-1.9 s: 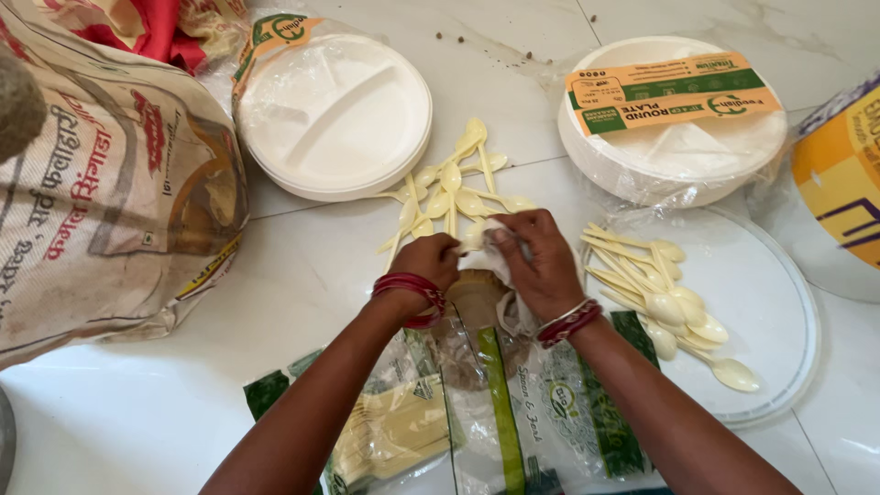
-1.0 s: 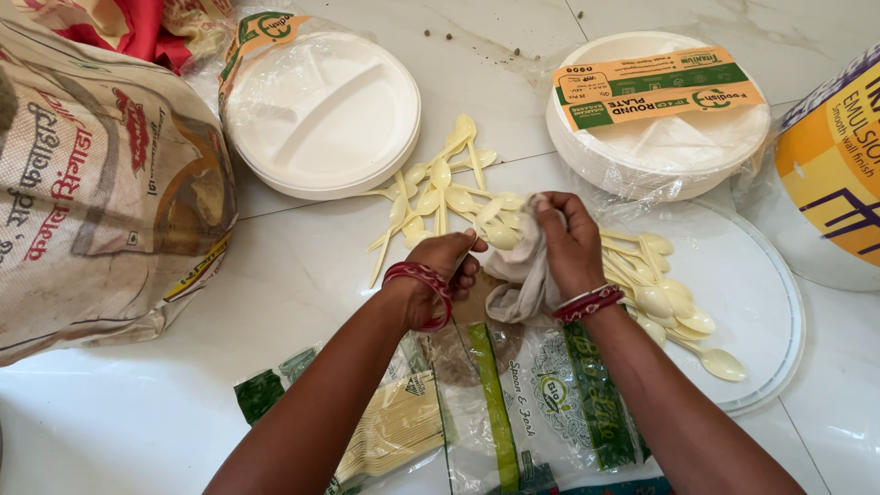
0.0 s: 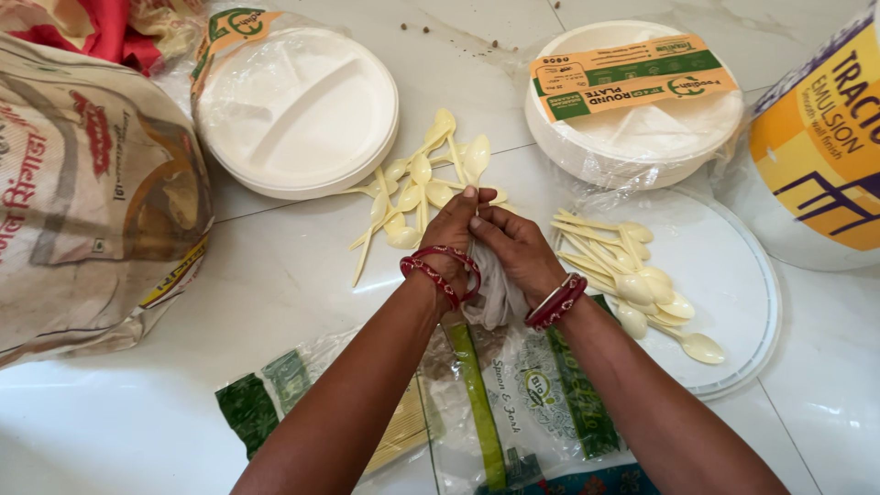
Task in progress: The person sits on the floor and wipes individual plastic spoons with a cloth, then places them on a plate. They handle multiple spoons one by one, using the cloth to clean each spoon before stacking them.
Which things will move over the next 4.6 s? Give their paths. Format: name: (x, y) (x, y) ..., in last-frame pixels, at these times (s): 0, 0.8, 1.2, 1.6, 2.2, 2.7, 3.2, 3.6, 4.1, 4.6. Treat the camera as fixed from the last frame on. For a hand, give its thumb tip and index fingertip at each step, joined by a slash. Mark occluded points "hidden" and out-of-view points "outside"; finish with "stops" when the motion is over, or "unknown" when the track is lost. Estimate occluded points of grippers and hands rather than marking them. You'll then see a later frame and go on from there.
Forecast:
white wiping cloth: (492, 286) (501, 245) (498, 266) (495, 289) (501, 280) (494, 281) (520, 268) (507, 271) (493, 286) (507, 269)
pale yellow plastic spoon: (470, 182) (618, 265) (631, 277) stops
pale yellow plastic spoon: (370, 238) (370, 238) (370, 238) (375, 214) (385, 221) (479, 232) (480, 222) (480, 227) (475, 238) (472, 228)
left hand: (470, 188)/(490, 200) (608, 266)/(592, 254) (610, 238)/(611, 225) (377, 231)/(360, 224) (370, 246)/(371, 238) (475, 237)/(475, 247) (471, 227)/(470, 255) (472, 250)/(465, 235) (475, 246)/(478, 256) (466, 237)/(473, 230)
right hand: (477, 222)/(461, 218) (481, 281)/(484, 255) (484, 270)/(488, 258) (499, 231)/(502, 228) (507, 231)/(508, 218) (486, 222)/(488, 211) (549, 179)/(532, 196) (511, 200)/(505, 213) (486, 233)/(479, 219) (517, 205)/(524, 195)

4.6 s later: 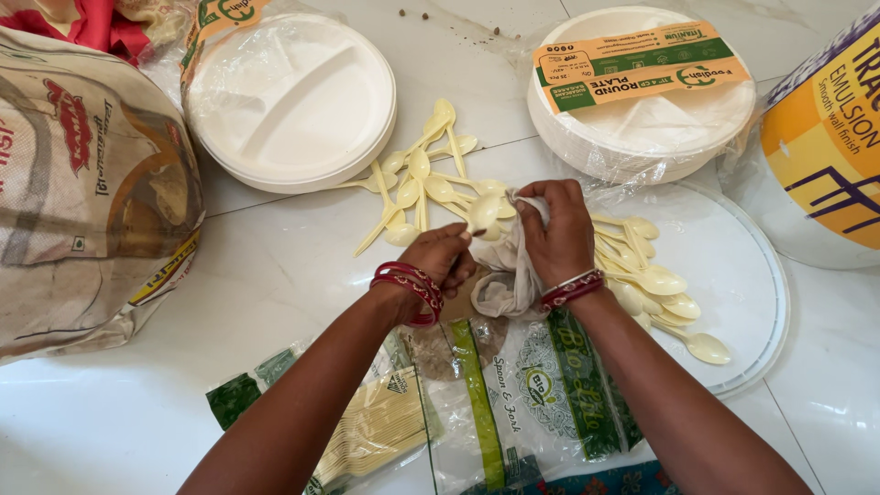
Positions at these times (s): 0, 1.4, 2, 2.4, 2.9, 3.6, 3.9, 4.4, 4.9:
white wiping cloth: (509, 268) (487, 256) (496, 298) (499, 297) (498, 295) (497, 285) (488, 280) (503, 293) (504, 293)
pale yellow plastic spoon: (473, 226) hidden (622, 264) (622, 264) (622, 264) (622, 264) (622, 264) hidden hidden
pale yellow plastic spoon: hidden hidden hidden hidden hidden (413, 221) (441, 195) (478, 235) (465, 238)
left hand: (466, 235)/(474, 228) (606, 262)/(620, 251) (458, 211)/(460, 202) (463, 205)/(430, 212) (454, 223)/(429, 217) (399, 213)/(396, 210) (465, 209)/(460, 208) (457, 224)/(482, 193) (439, 236)/(451, 231)
right hand: (520, 202)/(527, 192) (478, 277)/(479, 248) (506, 239)/(510, 236) (504, 243)/(508, 229) (499, 248)/(505, 233) (501, 231)/(504, 218) (485, 229)/(488, 207) (479, 256)/(495, 246) (484, 250)/(496, 238)

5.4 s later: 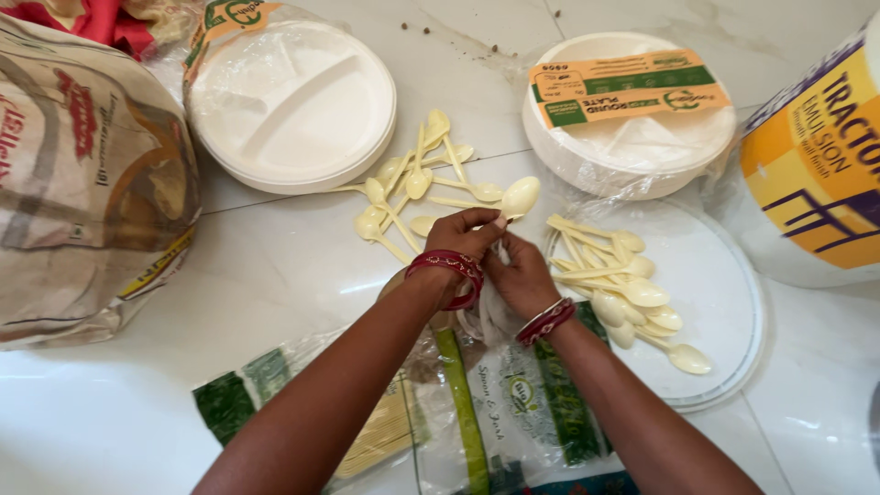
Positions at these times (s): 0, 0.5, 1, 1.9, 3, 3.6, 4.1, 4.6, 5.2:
white wiping cloth: (495, 309) (475, 257) (476, 335) (474, 286) (472, 293) (480, 281) (475, 291) (474, 297) (482, 267)
pale yellow plastic spoon: (505, 213) (590, 242) hidden hidden hidden hidden hidden hidden hidden
pale yellow plastic spoon: (435, 227) (435, 227) (435, 227) (444, 227) (430, 214) (422, 216) (450, 236) (444, 237) (616, 261)
left hand: (502, 219)/(499, 218) (559, 252)/(566, 250) (558, 233)/(575, 224) (430, 230)/(421, 222) (431, 196)/(411, 202) (422, 211)/(429, 218) (442, 247)/(451, 237) (444, 244)/(447, 229) (589, 265)/(603, 261)
right hand: (478, 250)/(472, 238) (468, 291)/(467, 265) (480, 286)/(482, 258) (477, 228)/(477, 217) (445, 251)/(453, 249) (492, 228)/(493, 215) (479, 234)/(478, 223) (481, 237)/(473, 222) (467, 280)/(458, 261)

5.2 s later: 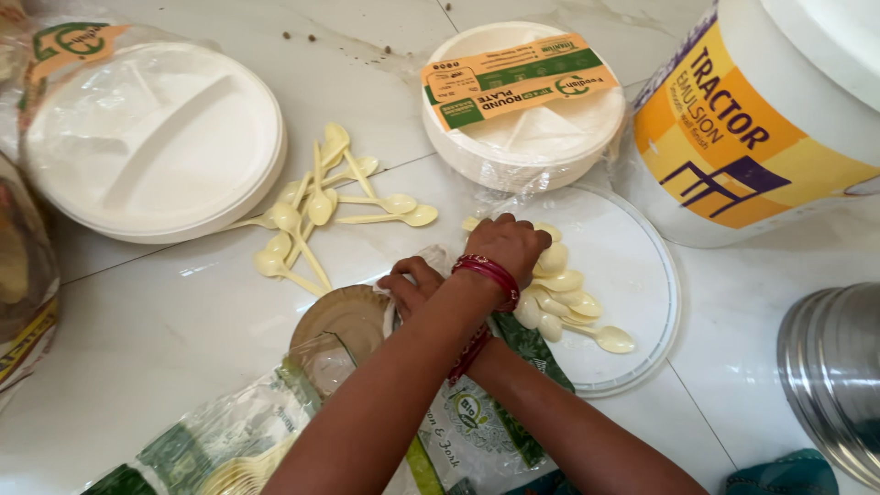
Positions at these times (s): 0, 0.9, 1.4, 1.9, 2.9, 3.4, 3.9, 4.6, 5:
white wiping cloth: (413, 282) (412, 320) (412, 311) (420, 301) (417, 294) (420, 291) (400, 305) (411, 336) (429, 340)
pale yellow plastic spoon: (542, 256) (504, 273) (504, 273) (504, 273) (504, 273) (504, 273) (504, 273) hidden hidden
pale yellow plastic spoon: (301, 243) (303, 244) (299, 238) (310, 230) (375, 265) (385, 276) (385, 194) (510, 244) (532, 241)
left hand: (520, 260)/(533, 253) (303, 246)/(292, 254) (306, 256)/(295, 268) (316, 250)/(313, 228) (375, 256)/(385, 276) (393, 261)/(400, 286) (384, 202)/(402, 209) (502, 242)/(495, 244) (507, 263)/(527, 225)
right hand: (398, 299)/(386, 280) (400, 266)/(401, 254) (409, 264)/(409, 250) (429, 229)/(418, 226) (418, 245)/(416, 228) (419, 228)/(428, 219) (381, 246)/(377, 233) (393, 275)/(398, 244) (406, 288)/(402, 263)

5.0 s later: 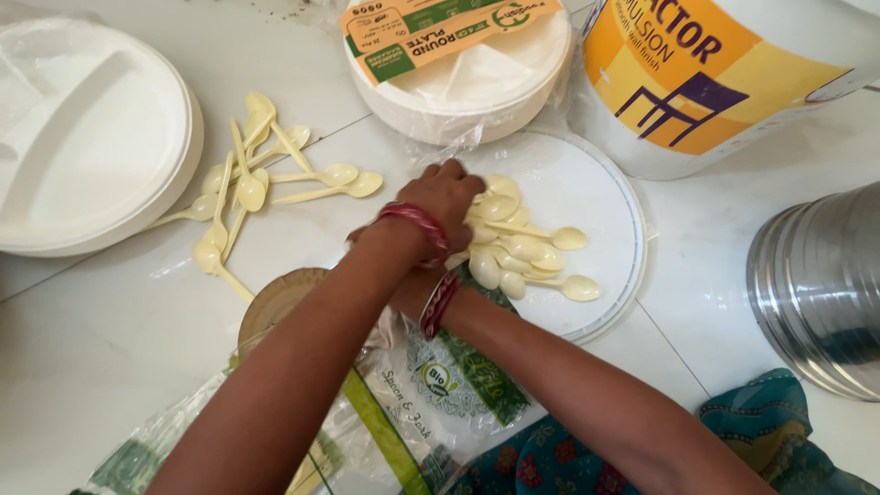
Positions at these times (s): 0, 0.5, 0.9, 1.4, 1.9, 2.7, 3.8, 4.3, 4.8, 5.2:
white wiping cloth: (389, 323) (358, 251) (365, 260) (385, 283) (374, 279) (343, 297) (339, 269) (329, 272) (353, 296) (341, 281)
pale yellow plastic spoon: (334, 190) (334, 190) (334, 190) (334, 190) (351, 187) (306, 202) (275, 211) (272, 160) (262, 112) (520, 241)
bunch of pale yellow plastic spoons: (514, 241) (521, 235) (547, 255) stops
left hand: (462, 233)/(480, 188) (465, 240)/(479, 207) (505, 239)/(527, 205) (257, 216)/(253, 198) (334, 208)/(334, 195) (308, 212)/(322, 209) (279, 196)/(278, 247) (266, 165)/(293, 158) (266, 127)/(270, 115) (479, 258)/(491, 248)
right hand: (357, 272)/(351, 246) (350, 307)/(341, 286) (370, 262)/(373, 237) (390, 222)/(393, 208) (371, 203)/(375, 204) (310, 194)/(313, 183) (304, 168)/(315, 157) (280, 196)/(283, 184) (330, 258)/(335, 235) (342, 260)/(345, 238)

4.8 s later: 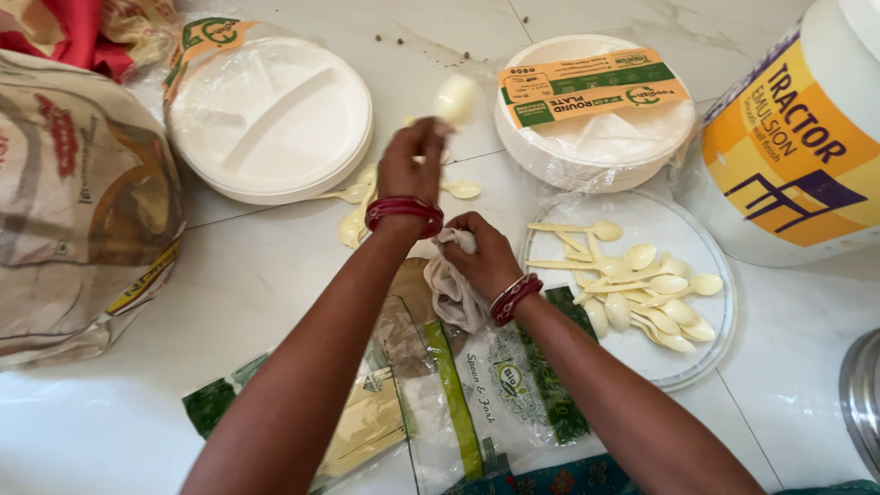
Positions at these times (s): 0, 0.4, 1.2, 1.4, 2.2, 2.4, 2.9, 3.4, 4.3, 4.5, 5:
white wiping cloth: (454, 282) (446, 269) (462, 269) (458, 267) (462, 253) (462, 252) (452, 265) (463, 243) (456, 225) (451, 208) (443, 224)
pale yellow plastic spoon: (444, 121) (612, 263) hidden hidden hidden hidden hidden hidden hidden hidden hidden
pale yellow plastic spoon: (358, 237) (358, 237) (350, 229) (340, 229) (345, 219) (369, 201) (428, 188) (428, 185) (421, 179) (410, 145) (415, 117)
left hand: (439, 133)/(441, 126) (570, 273)/(581, 270) (367, 234)/(347, 253) (362, 242)/(343, 256) (349, 238)/(337, 234) (373, 217)/(365, 221) (430, 198)/(437, 200) (420, 186)/(431, 190) (418, 174)/(434, 182) (414, 147)/(427, 154) (409, 116)/(422, 112)
right hand: (446, 246)/(452, 229) (451, 251)/(457, 235) (466, 202)/(472, 202) (456, 220)/(471, 206) (462, 194)/(462, 191) (460, 183)/(464, 175) (433, 180)/(433, 173) (468, 151)/(465, 156) (457, 147)/(462, 138) (446, 134)/(444, 130) (410, 147)/(409, 147)

